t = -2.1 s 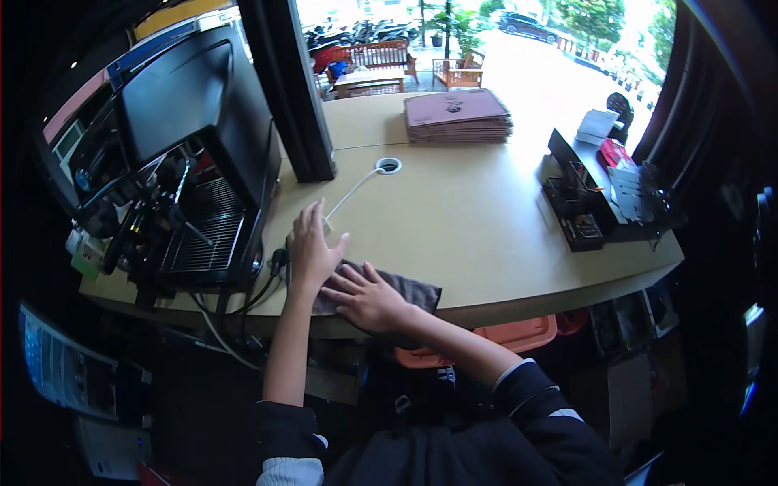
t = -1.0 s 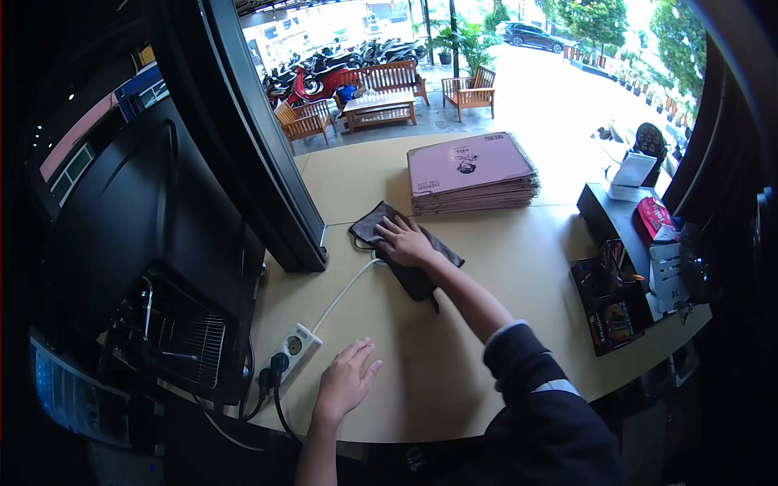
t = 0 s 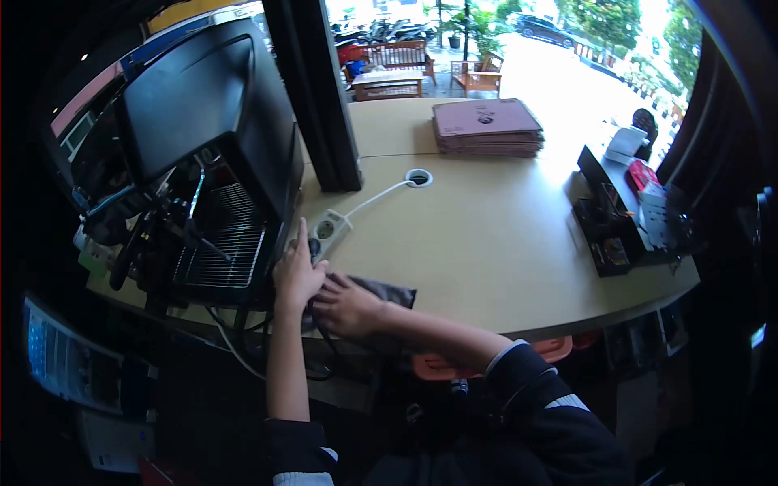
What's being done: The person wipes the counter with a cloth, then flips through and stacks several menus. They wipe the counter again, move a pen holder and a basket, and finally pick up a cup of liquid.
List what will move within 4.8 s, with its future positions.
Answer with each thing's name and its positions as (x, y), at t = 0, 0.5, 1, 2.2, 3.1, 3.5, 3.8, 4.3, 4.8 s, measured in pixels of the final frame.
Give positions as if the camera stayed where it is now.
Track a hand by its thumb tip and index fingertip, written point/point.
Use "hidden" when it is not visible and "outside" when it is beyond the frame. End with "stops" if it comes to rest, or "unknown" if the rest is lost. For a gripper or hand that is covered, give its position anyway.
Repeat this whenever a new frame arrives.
dark gray cloth: (367, 309) (550, 257) (526, 223) (559, 256) (559, 256) (559, 256) (559, 256) (559, 256) (524, 243)
black mesh pen holder: (604, 233) (604, 233) (604, 233) (609, 225) (427, 147) (397, 158) stops
left hand: (324, 261)/(298, 216) (344, 276)/(318, 235) (444, 291)/(437, 262) (609, 221)/(604, 217) (439, 241)/(414, 223) (444, 253)/(412, 225) (446, 256)/(412, 225) (444, 238)/(419, 214) (490, 215)/(477, 190)
right hand: (324, 318)/(310, 298) (536, 238)/(549, 224) (514, 206)/(520, 189) (635, 261)/(631, 257) (468, 143)/(471, 140) (433, 140)/(428, 145) (438, 146)/(441, 157) (493, 180)/(489, 167) (512, 238)/(506, 213)

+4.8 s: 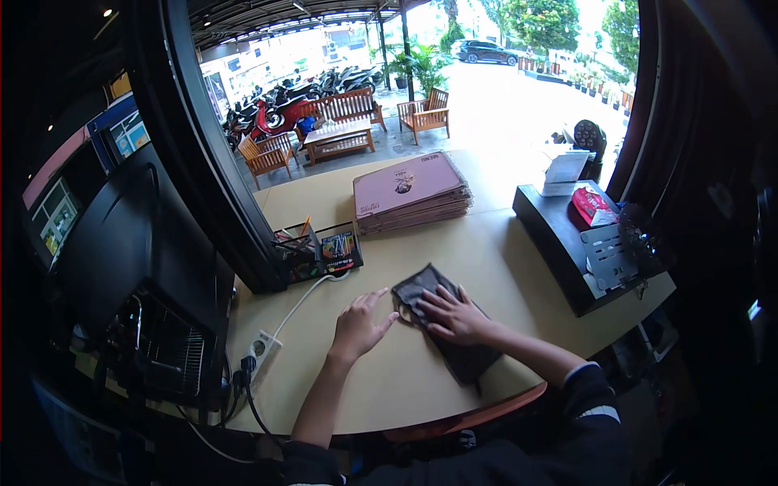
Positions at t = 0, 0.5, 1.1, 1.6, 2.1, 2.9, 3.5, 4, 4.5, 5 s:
dark gray cloth: (447, 323) (495, 251) (482, 249) (523, 335) (356, 349) (459, 362) (464, 362) (467, 362) (582, 323) (581, 325)
left hand: (395, 312)/(382, 287) (390, 314)/(382, 299) (452, 319)/(444, 301) (418, 344)/(404, 328) (305, 432)/(290, 420) (459, 389)/(445, 368) (475, 378)/(443, 355) (477, 380)/(456, 361) (607, 331)/(604, 315) (634, 313)/(633, 295)
right hand: (431, 324)/(424, 296) (481, 233)/(491, 216) (475, 236)/(485, 218) (516, 329)/(523, 299) (329, 366)/(315, 341) (449, 391)/(440, 366) unknown

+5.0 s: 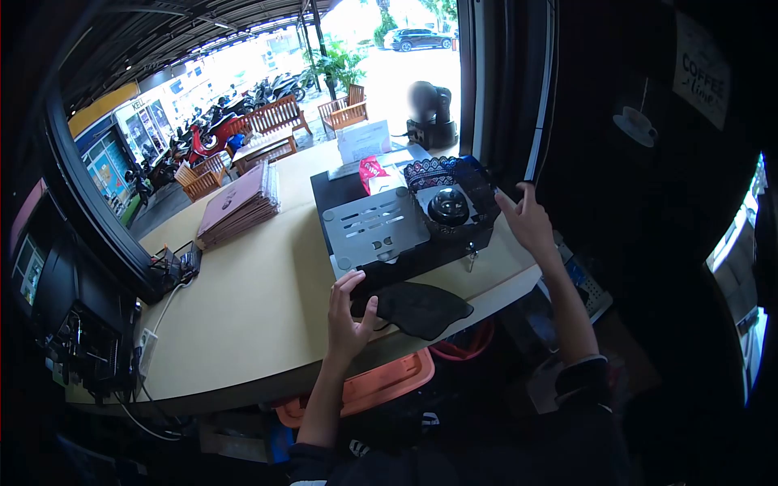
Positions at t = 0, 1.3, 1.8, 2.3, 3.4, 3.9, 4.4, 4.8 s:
dark gray cloth: (419, 309) (419, 309) (419, 309) (419, 309) (419, 309) (419, 309) (428, 299) (346, 309)
black lattice basket: (450, 196) (269, 267) (268, 238) (286, 225) stops
silver service bell: (447, 208) (275, 274) (272, 238) (287, 226) (246, 252) stops
left hand: (374, 294)/(362, 273) (216, 272)/(224, 285) (238, 253)/(245, 260) (252, 229)/(259, 239) (194, 281)/(190, 271) (213, 298)/(208, 279) (275, 324)/(270, 305) (233, 341)/(227, 324)
right hand: (501, 193)/(516, 187) (298, 223)/(297, 231) (268, 213)/(272, 202) (283, 230)/(283, 211) (240, 248)/(242, 244) (228, 286)/(218, 270) (397, 309)/(388, 292) (303, 320)/(300, 294)

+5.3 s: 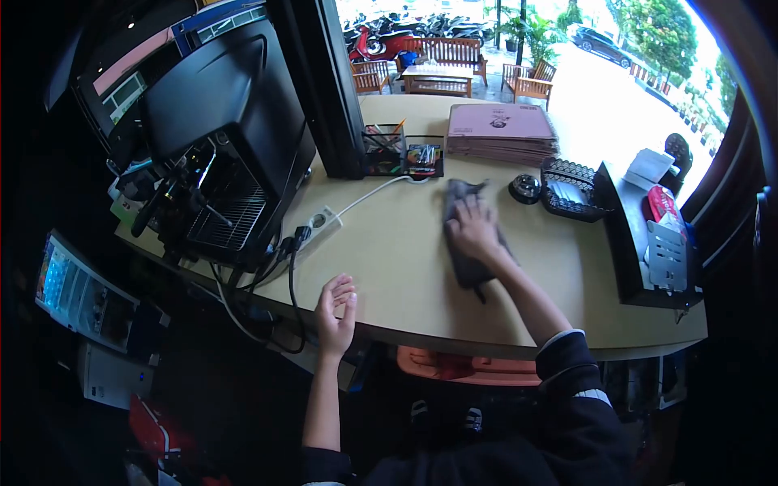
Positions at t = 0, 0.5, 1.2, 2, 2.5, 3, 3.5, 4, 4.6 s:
dark gray cloth: (474, 234) (356, 302) (579, 324) (684, 333) (692, 316) (661, 335) (579, 277) (415, 244) (506, 272)
left hand: (352, 291)/(344, 272) (341, 293)/(330, 277) (611, 315)/(614, 301) (657, 323)/(658, 301) (655, 324)/(660, 307) (653, 328)/(658, 310) (454, 314)/(446, 290) (291, 329)/(281, 315) (350, 314)/(342, 297)
right hand: (451, 219)/(460, 198) (338, 326)/(324, 303) (592, 338)/(594, 316) (700, 333)/(703, 321) (702, 307)/(705, 298) (673, 337)/(679, 324) (567, 267)/(574, 248) (371, 242)/(371, 217) (490, 266)/(495, 245)

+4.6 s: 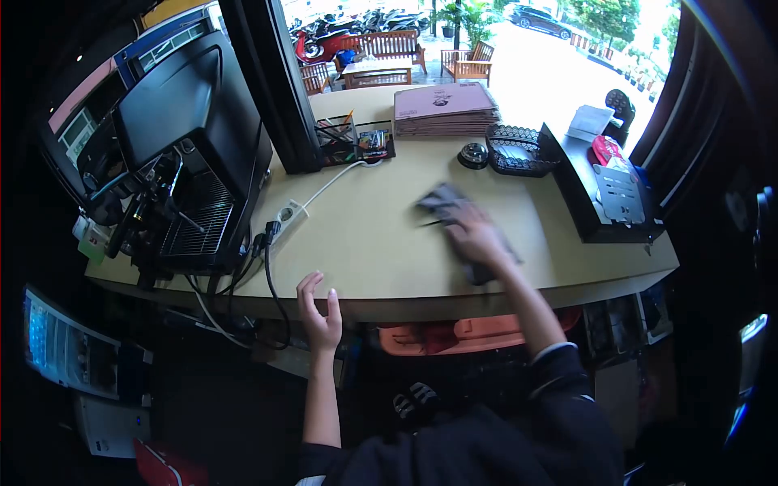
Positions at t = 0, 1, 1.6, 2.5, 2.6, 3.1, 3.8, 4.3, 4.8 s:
dark gray cloth: (468, 233) (346, 273) (268, 342) (170, 485) (164, 479) (112, 417) (96, 366) (101, 330) (89, 279)
left hand: (331, 288)/(321, 273) (296, 331)/(280, 317) (247, 385)/(240, 372) outside outside (102, 418)/(98, 419) (79, 359)/(83, 360) (85, 323)/(85, 318) (72, 269)/(74, 267)
right hand: (452, 225)/(452, 206) (316, 287)/(305, 264) (256, 321)/(242, 320) (144, 476)/(145, 475) (134, 471)/(136, 471) (104, 416)/(99, 413) (81, 358)/(79, 356) (82, 322)/(81, 317) (76, 271)/(78, 267)

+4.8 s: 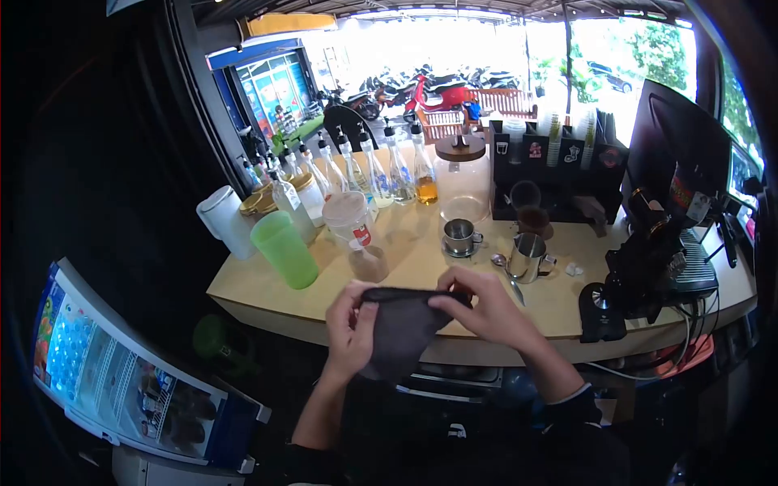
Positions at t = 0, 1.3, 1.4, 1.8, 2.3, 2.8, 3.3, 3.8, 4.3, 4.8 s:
dark gray cloth: (401, 328) (408, 283) (411, 285) (412, 276) stops
glass cup of coffee: (532, 224) (532, 224) (532, 224) (532, 224) (532, 224) (532, 224) (530, 223) (531, 222) (530, 218) (531, 207)
left hand: (372, 296)/(377, 287) (397, 291)/(394, 270) (403, 300)/(402, 281) (409, 299)/(408, 280) (484, 245)/(485, 232) (513, 217)/(513, 218) (512, 221)/(511, 228) (512, 218)/(517, 228) (513, 214)/(513, 225) (511, 203)/(514, 215)
right hand: (433, 304)/(444, 293) (419, 298)/(419, 279) (415, 311)/(414, 292) (414, 300)/(415, 282) (571, 235)/(573, 228) (558, 221)/(553, 219) (563, 221)/(554, 219) (564, 220)/(552, 219) (566, 218)/(552, 213) (572, 214)/(556, 205)

